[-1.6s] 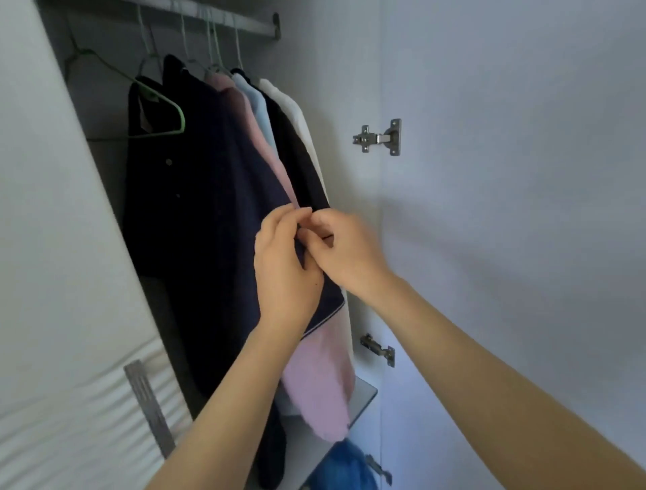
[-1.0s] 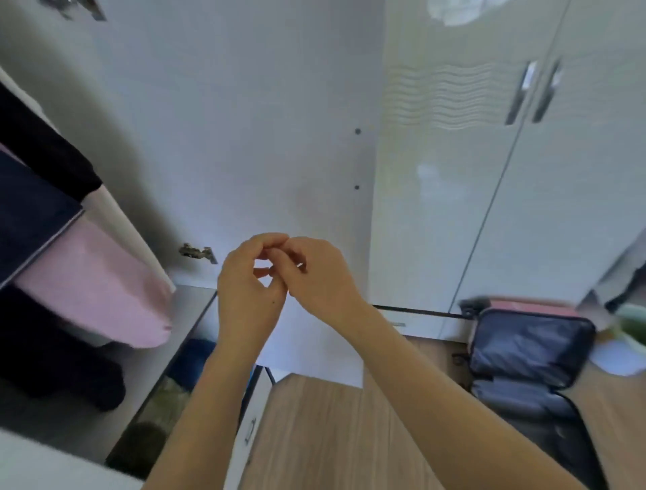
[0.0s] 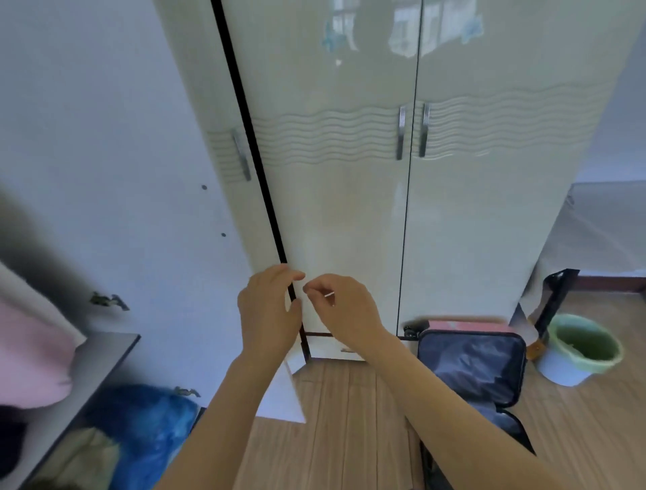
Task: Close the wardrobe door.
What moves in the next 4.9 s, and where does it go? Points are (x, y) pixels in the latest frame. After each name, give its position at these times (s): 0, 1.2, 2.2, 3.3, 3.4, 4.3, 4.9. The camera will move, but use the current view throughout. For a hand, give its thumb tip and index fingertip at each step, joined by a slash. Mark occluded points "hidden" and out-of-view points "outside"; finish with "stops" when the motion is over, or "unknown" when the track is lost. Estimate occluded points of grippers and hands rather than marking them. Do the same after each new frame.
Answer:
white wardrobe door with wavy pattern: (131, 207) (115, 128) outside outside outside outside outside
left hand: (295, 299)/(302, 274) (201, 176)/(198, 137) (28, 285)/outside outside outside outside outside
right hand: (311, 287)/(302, 285) (223, 195)/(210, 195) (73, 282)/(68, 282) outside outside outside outside

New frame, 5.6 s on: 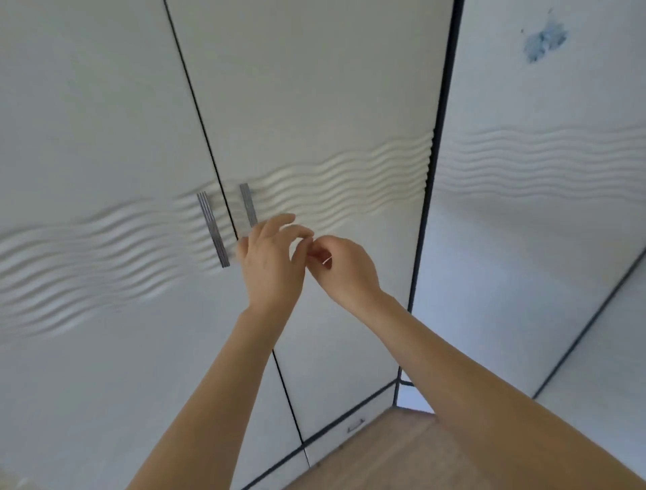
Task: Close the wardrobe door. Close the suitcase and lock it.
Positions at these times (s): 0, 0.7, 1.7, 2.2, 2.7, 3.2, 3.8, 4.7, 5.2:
left hand: (304, 238)/(308, 232) outside outside outside outside outside outside outside outside
right hand: (305, 248)/(305, 256) outside outside outside outside outside outside outside outside

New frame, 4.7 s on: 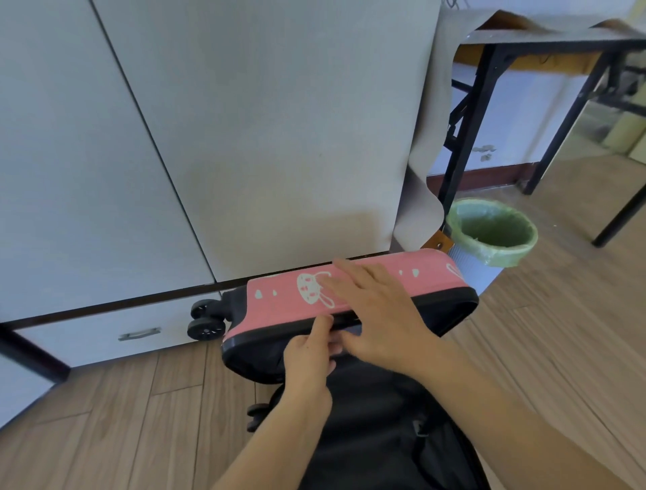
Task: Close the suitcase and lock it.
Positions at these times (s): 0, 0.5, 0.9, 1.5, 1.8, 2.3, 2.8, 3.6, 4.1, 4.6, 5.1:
pink bunny suitcase: (353, 354) (350, 359) (362, 375) (370, 402) (367, 410) (371, 431) (357, 439) (357, 442) (357, 435) (339, 433) (301, 426)
left hand: (330, 315)/(339, 330) (341, 330)/(312, 240) (340, 394)/(326, 299) (350, 442)/(354, 327) (392, 390)/(368, 320) (404, 427)/(384, 347) (408, 463)/(389, 385) (433, 482)/(404, 398) (421, 472)/(398, 387) (380, 474)/(371, 383) (334, 418)/(341, 378)
right hand: (333, 327)/(318, 274) (329, 346)/(322, 270) (343, 293)/(351, 271) (380, 319)/(402, 324) (388, 331)/(409, 336) (410, 396)/(408, 375) (410, 428)/(404, 395) (424, 447)/(412, 410) (420, 455)/(419, 412) (391, 455)/(392, 402) (350, 432)/(349, 408)

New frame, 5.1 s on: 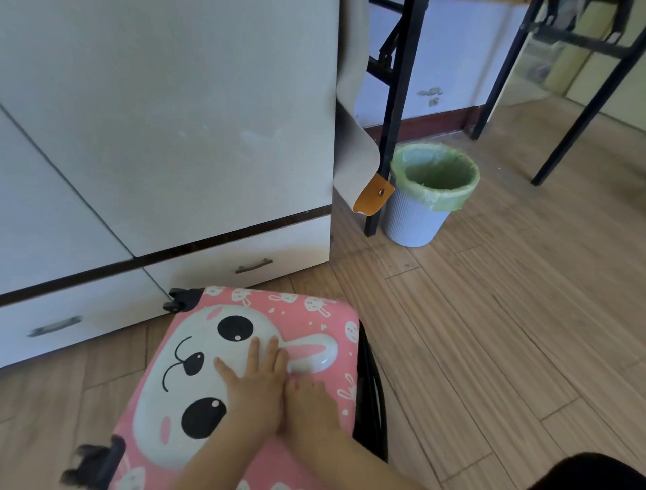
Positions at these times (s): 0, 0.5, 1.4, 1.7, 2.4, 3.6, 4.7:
pink bunny suitcase: (247, 396) (250, 396) (253, 385) (250, 388) (206, 391) (216, 390) (218, 391)
left hand: (274, 384)/(281, 342) (307, 367)/(284, 323) (334, 361)/(298, 323) (366, 440)/(315, 357) (306, 397)/(278, 364) (330, 383)/(302, 339) (348, 351)/(304, 311)
right hand: (291, 395)/(292, 371) (308, 418)/(314, 382) (327, 333)/(317, 313) (329, 322)/(325, 301) (297, 366)/(303, 352) (320, 325)/(312, 310) (322, 328)/(318, 327)

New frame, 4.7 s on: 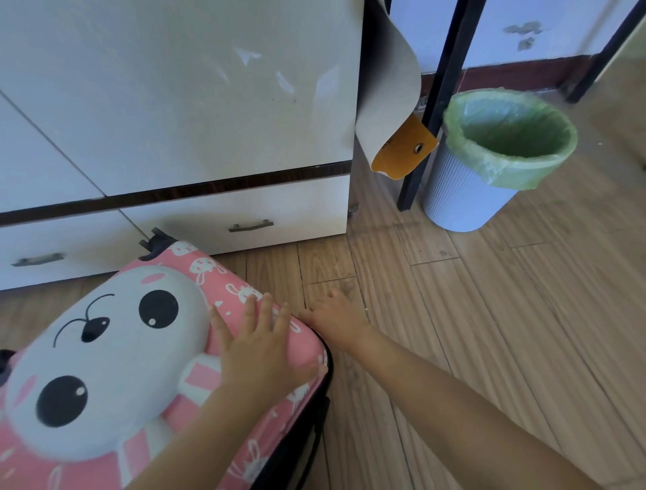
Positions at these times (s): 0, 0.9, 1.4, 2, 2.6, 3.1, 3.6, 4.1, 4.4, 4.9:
pink bunny suitcase: (156, 374) (159, 379) (163, 384) (168, 381) (165, 382) (199, 373) (201, 372) (202, 373) stops
left hand: (326, 360)/(285, 293) (330, 355)/(314, 299) (307, 404)/(311, 300) (289, 403)/(310, 306) (289, 399)/(297, 306) (266, 446)/(313, 338) (268, 430)/(291, 363) (271, 418)/(295, 360) (270, 424)/(291, 363) (271, 425)/(289, 369)
right hand: (311, 315)/(308, 312) (378, 379)/(356, 359) (368, 405)/(355, 394) (364, 366)/(354, 358) (366, 424)/(350, 407) (377, 342)/(365, 335) (391, 423)/(371, 402) outside/(362, 474) outside outside

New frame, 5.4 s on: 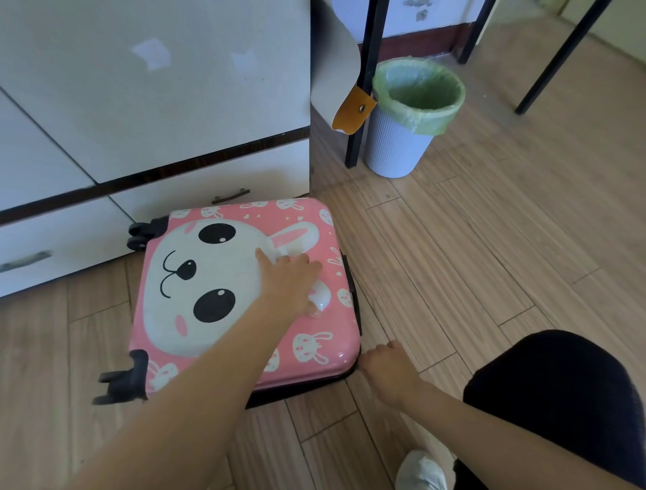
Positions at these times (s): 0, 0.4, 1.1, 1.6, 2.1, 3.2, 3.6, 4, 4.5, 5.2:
pink bunny suitcase: (245, 298) (273, 301) (276, 299) (280, 300) (283, 301) (295, 293) (297, 289) (302, 288) (290, 293) (293, 294)
left hand: (319, 309)/(311, 275) (361, 278)/(338, 253) (367, 261)/(341, 238) (345, 284)/(320, 239) (288, 347)/(302, 251) (326, 323)/(317, 236) (326, 325)/(317, 246) (328, 327)/(318, 245) (284, 363)/(327, 278) (293, 363)/(335, 286)
right hand: (374, 383)/(375, 393) (424, 362)/(414, 341) (402, 390)/(393, 371) (396, 337)/(383, 335) (397, 360)/(387, 353) (396, 349)/(379, 346) (397, 401)/(383, 382) unknown

